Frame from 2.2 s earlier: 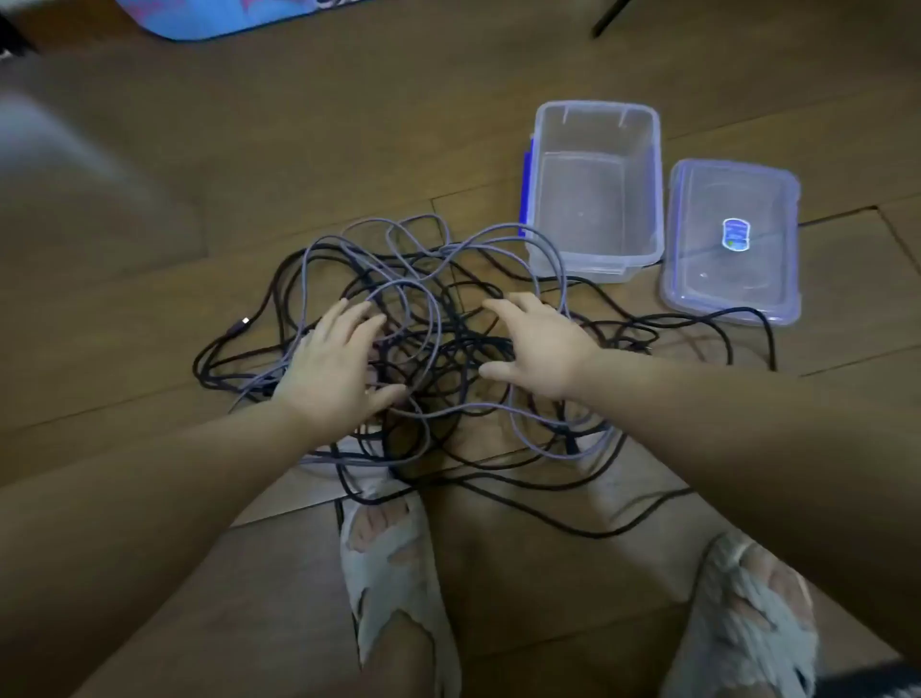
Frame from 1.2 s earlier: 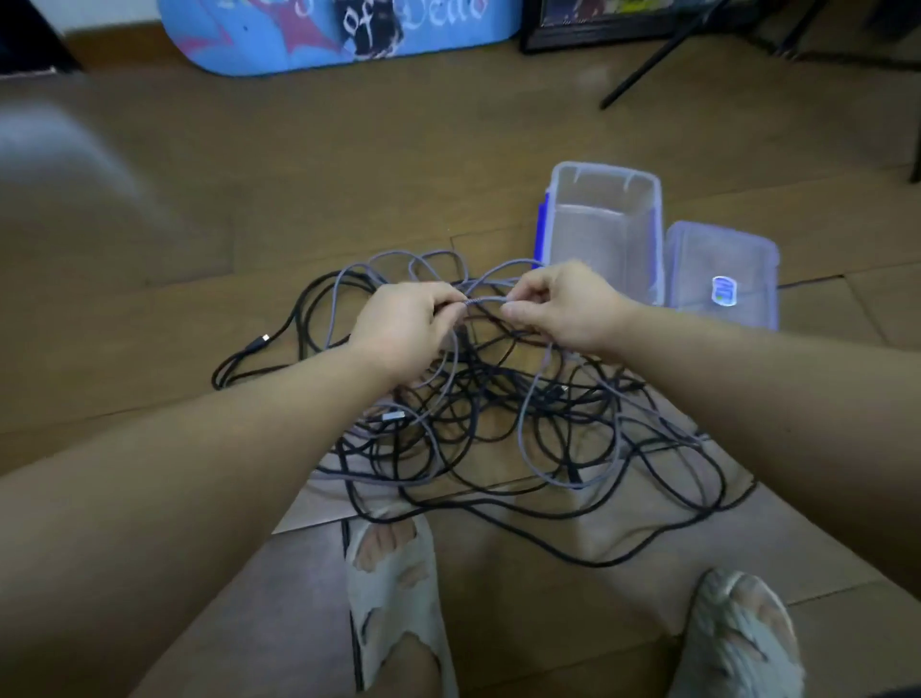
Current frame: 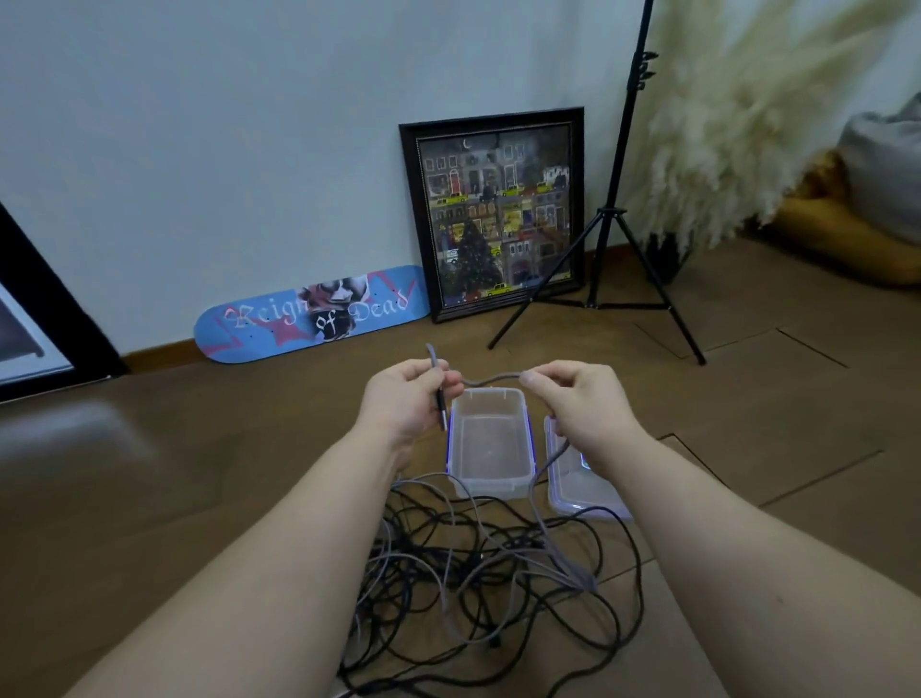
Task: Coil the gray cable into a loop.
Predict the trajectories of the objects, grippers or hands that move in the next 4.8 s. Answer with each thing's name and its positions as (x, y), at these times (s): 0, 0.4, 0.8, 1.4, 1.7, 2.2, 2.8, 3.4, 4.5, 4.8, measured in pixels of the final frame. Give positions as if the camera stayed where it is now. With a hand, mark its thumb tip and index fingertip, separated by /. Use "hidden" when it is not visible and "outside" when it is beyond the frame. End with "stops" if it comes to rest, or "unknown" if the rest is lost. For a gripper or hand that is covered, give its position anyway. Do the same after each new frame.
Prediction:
gray cable: (544, 468) (466, 403) (433, 404) (495, 435) (454, 395) (450, 411) (415, 372) (374, 433) (448, 418) (457, 420)
left hand: (439, 371)/(451, 365) (418, 378)/(434, 375) (373, 345)/(384, 342) (419, 362)/(428, 372) (398, 345)/(405, 364) (417, 335)/(447, 350) (295, 330)/(301, 349) (340, 331)/(349, 352) (400, 323)/(408, 373) (421, 330)/(430, 359)
right hand: (525, 372)/(517, 381) (455, 460)/(458, 469) (452, 398)/(468, 421) (448, 362)/(460, 377) (452, 359)/(448, 341) (464, 329)/(454, 352) (471, 396)/(463, 393) (399, 419)/(391, 425) (445, 326)/(440, 374) (466, 320)/(462, 356)

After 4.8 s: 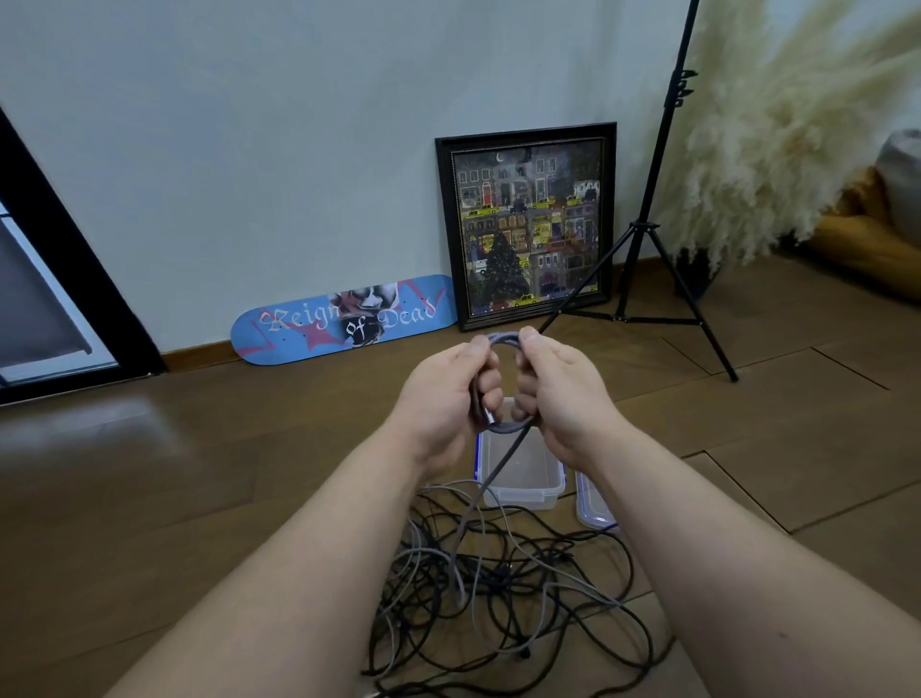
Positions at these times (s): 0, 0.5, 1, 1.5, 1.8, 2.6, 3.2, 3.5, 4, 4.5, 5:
gray cable: (512, 426) (512, 431) (509, 392) (514, 400) (492, 355) (479, 392) (510, 379) (497, 405) (507, 421) (510, 413) (399, 351)
left hand: (481, 338)/(492, 366) (498, 344)/(499, 369) (456, 327)/(461, 354) (466, 341)/(488, 349) (423, 326)/(433, 340) (446, 341)/(456, 363) (443, 320)/(446, 358) (443, 319)/(450, 362) (473, 333)/(499, 362) (475, 339)/(482, 363) (344, 327)/(346, 343)
right hand: (523, 329)/(522, 364) (518, 328)/(514, 366) (509, 355)/(497, 331) (523, 341)/(514, 316) (503, 357)/(495, 343) (478, 363)/(472, 366) (515, 339)/(497, 329) (506, 339)/(488, 301) (520, 336)/(503, 330) (514, 336)/(497, 334) (516, 390)/(499, 378)

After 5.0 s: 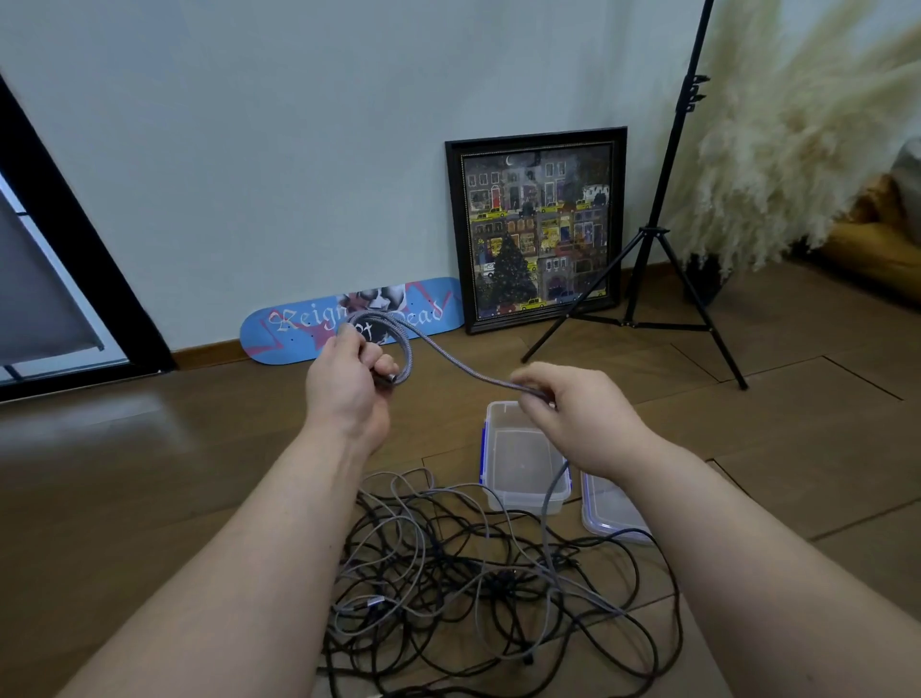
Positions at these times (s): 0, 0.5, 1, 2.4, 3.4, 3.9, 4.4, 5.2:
gray cable: (406, 353) (463, 345) (508, 406) (515, 418) (506, 407) (382, 347) (470, 342) (525, 415)
left hand: (352, 328)/(354, 344) (428, 329)/(437, 355) (465, 350)/(467, 376) (472, 341)/(485, 363) (457, 329)/(463, 355) (316, 332)/(332, 345) (432, 334)/(437, 365) (480, 331)/(470, 377)
right hand: (522, 393)/(505, 381) (475, 388)/(454, 386) (505, 380)/(516, 363) (524, 328)/(508, 305) (505, 347)/(501, 317) (529, 378)/(522, 375) (461, 386)/(456, 388) (506, 342)/(513, 335)

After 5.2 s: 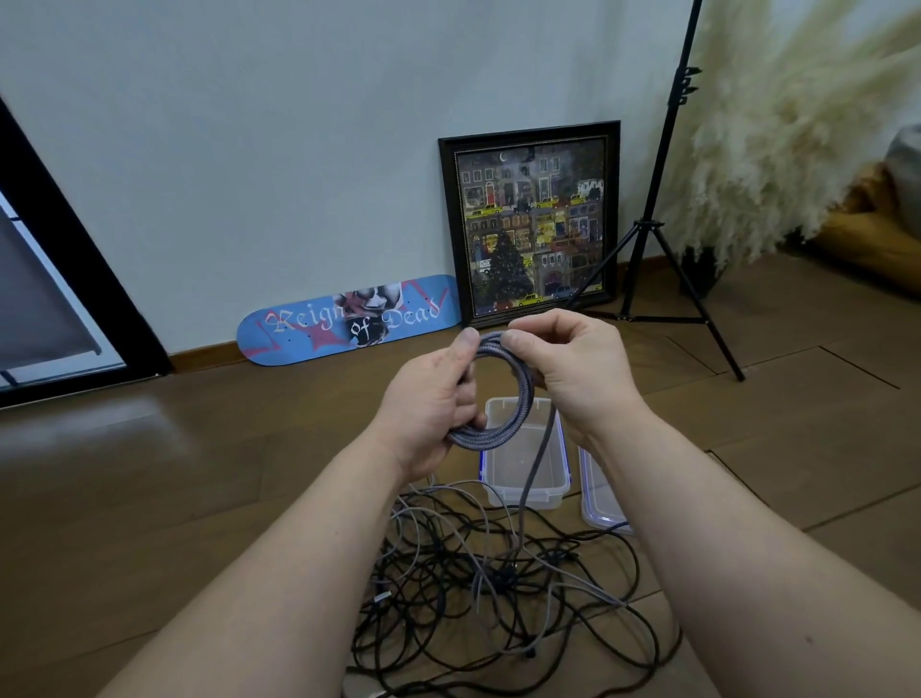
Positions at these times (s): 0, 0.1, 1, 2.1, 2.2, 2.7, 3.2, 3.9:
gray cable: (521, 410) (520, 410) (515, 376) (407, 356) (435, 362) (510, 415) (518, 401) (501, 413)
left hand: (474, 327)/(466, 373) (476, 332)/(464, 375) (452, 323)/(482, 344) (360, 326)/(370, 345) (397, 330)/(404, 350) (460, 336)/(483, 377) (450, 328)/(464, 373) (430, 315)/(463, 361)
right hand: (501, 338)/(507, 330) (500, 337)/(505, 334) (456, 423)/(482, 318) (473, 412)/(451, 418) (457, 416)/(430, 422) (485, 353)/(497, 347) (515, 336)/(499, 332) (508, 335)/(493, 325)

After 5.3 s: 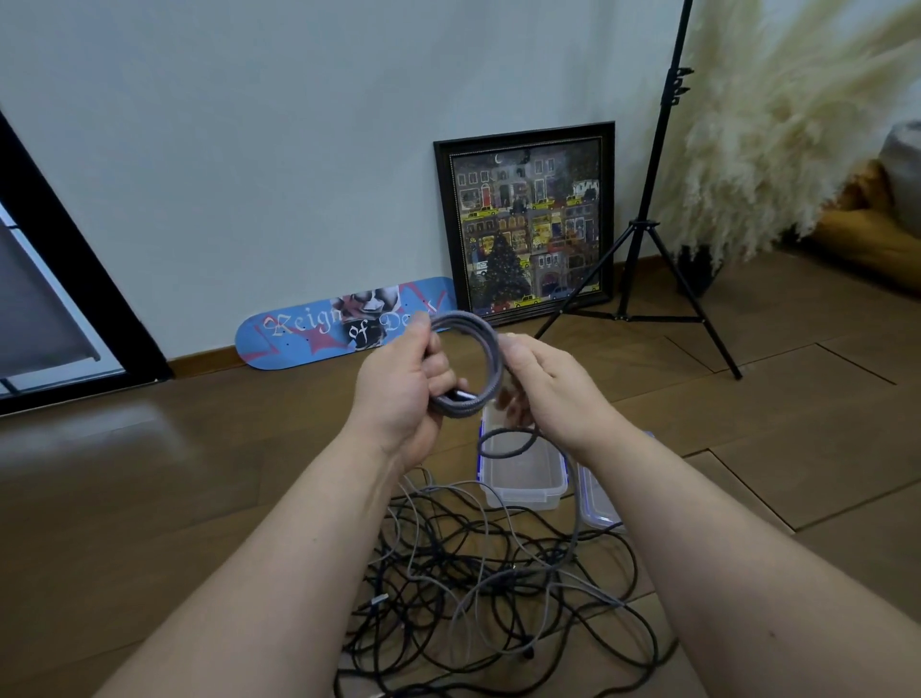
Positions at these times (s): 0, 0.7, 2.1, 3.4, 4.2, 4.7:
gray cable: (492, 374) (435, 349) (469, 405) (489, 417) (479, 416) (498, 381)
left hand: (420, 311)/(435, 345) (357, 301)/(375, 335) (438, 329)/(433, 363) (451, 323)/(453, 374) (447, 329)/(450, 365) (443, 324)/(467, 323)
right hand: (499, 340)/(477, 357) (537, 380)/(520, 373) (466, 383)/(475, 354) (480, 345)/(495, 351) (442, 464)/(448, 300) (432, 423)/(468, 310)

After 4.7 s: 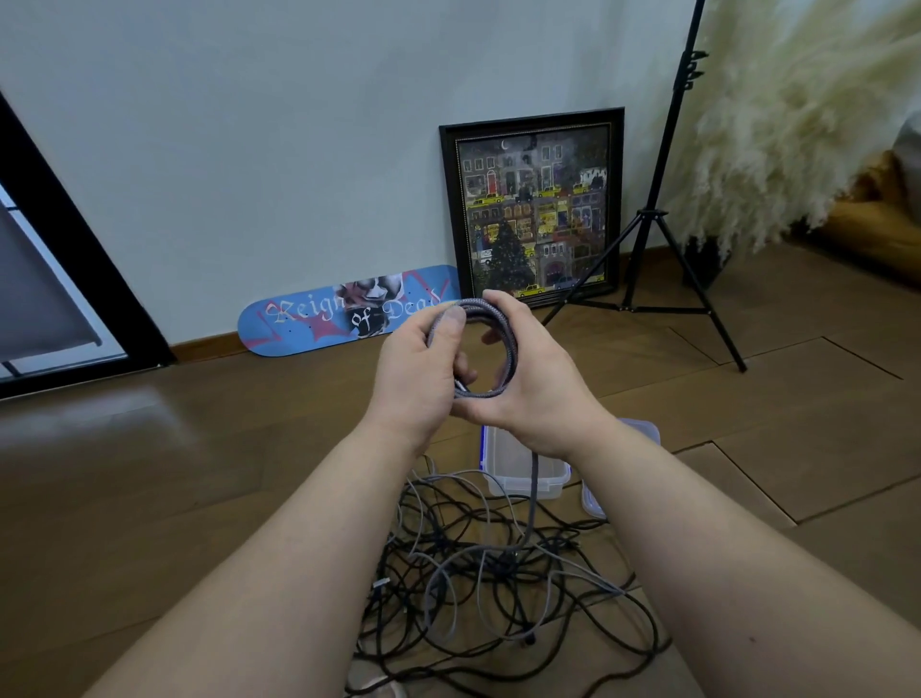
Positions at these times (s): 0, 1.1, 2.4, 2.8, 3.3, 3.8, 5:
gray cable: (508, 367) (494, 397) (511, 375) (394, 337) (456, 393) (500, 384) (494, 404)
left hand: (452, 308)/(477, 308) (454, 300)/(467, 291) (475, 302)/(487, 278) (314, 299)/(325, 285) (421, 318)/(451, 309) (435, 306)/(472, 320) (455, 304)/(484, 307)
right hand: (441, 408)/(478, 295) (528, 311)/(501, 308) (459, 411)/(489, 279) (533, 414)/(522, 397) (452, 353)/(445, 356) (502, 333)/(503, 330) (509, 313)/(503, 289)

